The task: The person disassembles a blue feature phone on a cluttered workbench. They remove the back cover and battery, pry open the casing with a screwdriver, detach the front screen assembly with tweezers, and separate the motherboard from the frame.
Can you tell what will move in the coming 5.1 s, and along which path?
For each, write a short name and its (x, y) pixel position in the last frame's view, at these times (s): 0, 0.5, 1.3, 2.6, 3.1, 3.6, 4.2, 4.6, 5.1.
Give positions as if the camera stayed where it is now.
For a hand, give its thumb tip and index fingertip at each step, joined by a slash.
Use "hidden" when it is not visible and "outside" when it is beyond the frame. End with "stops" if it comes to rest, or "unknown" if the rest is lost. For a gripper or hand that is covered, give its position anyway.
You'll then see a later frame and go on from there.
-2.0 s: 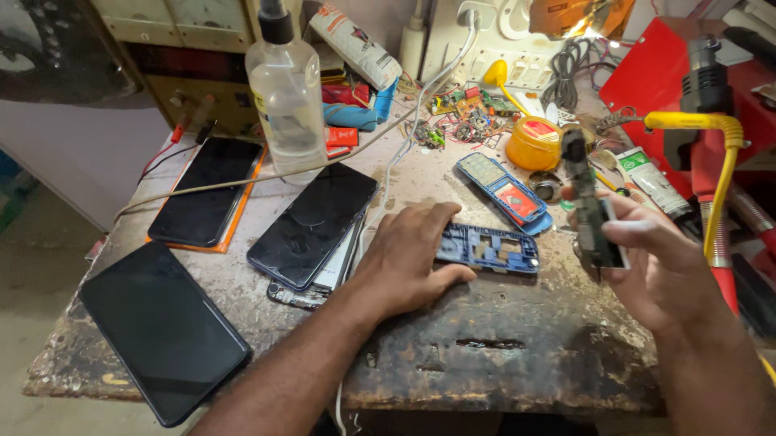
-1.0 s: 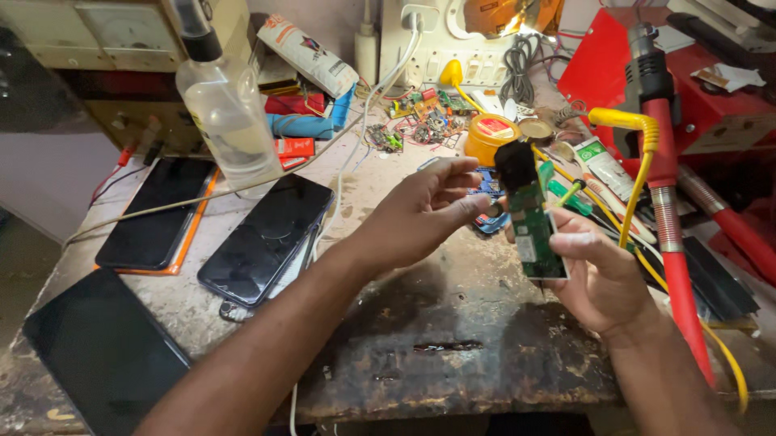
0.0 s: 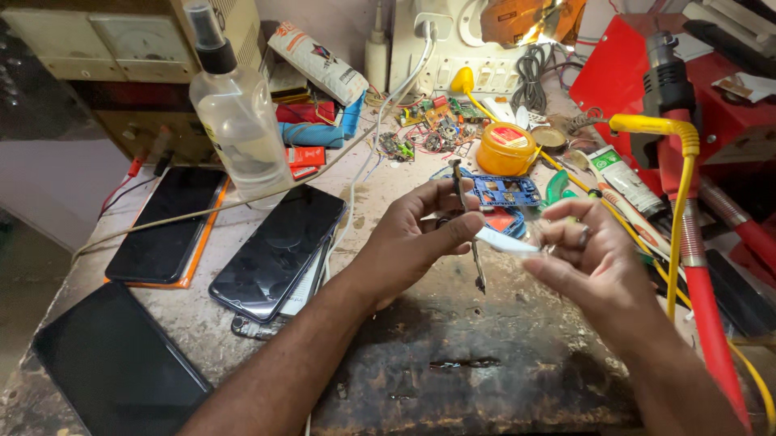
green phone motherboard with screen: (469, 228) (460, 218) (448, 196) (445, 218) (450, 212) (447, 219) (436, 284) (439, 300) (443, 299)
black tweezers: (542, 236) (504, 158) (512, 277) stops
left hand: (475, 220)/(474, 192) (449, 196)/(468, 187) (443, 189)/(428, 176) (449, 213)/(438, 177) (450, 205)/(440, 162) (449, 206)/(434, 181) (446, 285)/(436, 263) (450, 292)/(436, 284) (452, 294)/(443, 278)
right hand: (527, 261)/(544, 215) (508, 175)/(504, 169) (499, 234)/(487, 224) (496, 250)/(495, 229) (507, 273)/(504, 215) (516, 264)/(509, 214) (488, 270)/(491, 230) (490, 274)/(490, 235) (490, 277)/(487, 236)

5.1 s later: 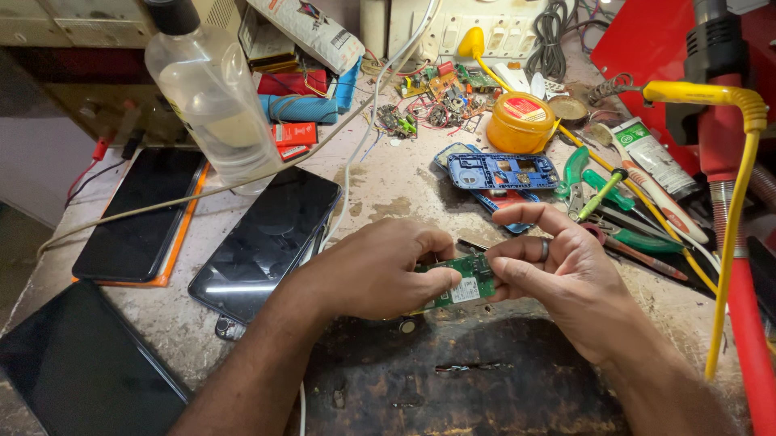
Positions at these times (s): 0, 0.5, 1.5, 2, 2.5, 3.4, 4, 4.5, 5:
green phone motherboard with screen: (446, 285) (451, 290) (439, 243) (446, 255) (446, 253) (414, 249) stops
white and orange toothbrush: (647, 188) (647, 188) (647, 188) (636, 180) (620, 165) (573, 165) (496, 168) (500, 166) (507, 168)
clear spray bottle: (213, 99) (213, 99) (213, 99) (213, 99) (213, 99) (213, 99) (274, 126) (219, 62) (219, 62)
clear bottle cap: outside outside outside outside outside outside outside outside (390, 153)
left hand: (457, 283)/(447, 265) (459, 291)/(450, 270) (471, 273)/(450, 228) (460, 291)/(451, 234) (455, 292)/(446, 236) (236, 22)/(188, 18) outside (360, 11)/outside (410, 138)/(390, 101)
right hand: (498, 263)/(495, 218) (495, 258)/(496, 227) (593, 236)/(590, 222) (668, 214)/(655, 203) (649, 189)/(653, 190) (580, 187)/(566, 187) (506, 197)/(489, 194) (506, 197)/(495, 192) (513, 196)/(506, 187)

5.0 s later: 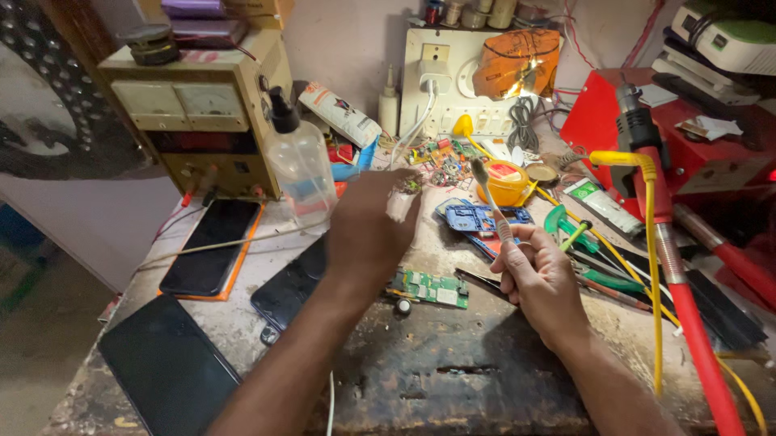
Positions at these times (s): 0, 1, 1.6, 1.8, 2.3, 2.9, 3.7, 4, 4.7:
green phone motherboard with screen: (422, 288) (422, 288) (422, 288) (422, 288) (422, 288) (422, 288) (422, 288) (422, 288) (447, 294)
white and orange toothbrush: (498, 219) (468, 207) (466, 210) (458, 206) (355, 183) (333, 184) (335, 179) (335, 179) (544, 292)
clear spray bottle: (301, 167) (299, 168) (305, 173) (307, 171) (308, 175) (310, 180) (315, 181) (315, 181) (301, 173)
left hand: (418, 194)/(402, 166) (298, 87)/(285, 68) (313, 114)/(304, 91) (312, 113)/(295, 78) (272, 83)/(307, 122) (286, 87)/(313, 99) (282, 90)/(314, 124) (283, 91)/(315, 119) (459, 311)/(447, 260)
right hand: (506, 244)/(501, 237) (482, 237)/(473, 219) (481, 241)/(473, 220) (473, 225)/(457, 212) (356, 195)/(353, 167) (332, 203)/(332, 170) (336, 196)/(335, 161) (335, 197)/(334, 163) (565, 333)/(558, 295)

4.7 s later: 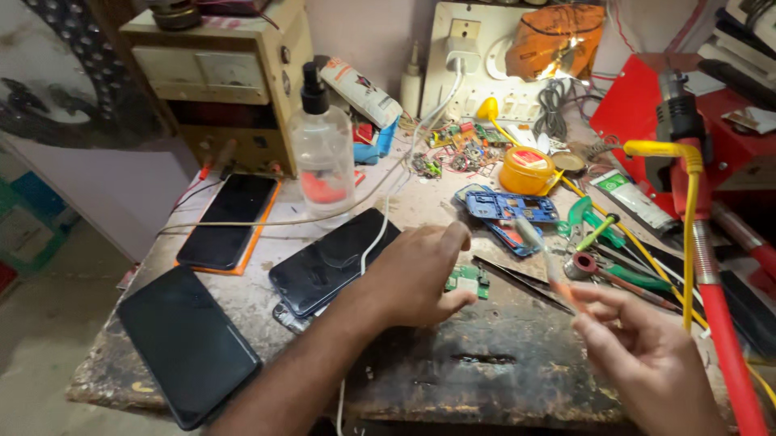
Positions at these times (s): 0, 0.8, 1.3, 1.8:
green phone motherboard with screen: (461, 281) (477, 364) (477, 369) (493, 370)
white and orange toothbrush: (560, 285) (564, 432) outside (534, 421)
left hand: (472, 299)/(463, 247) (477, 387)/(481, 330) (478, 394)/(479, 343) (498, 394)/(494, 337)
right hand: (580, 327)/(575, 288) (563, 433)/(559, 401) outside/(520, 426) outside/(540, 430)

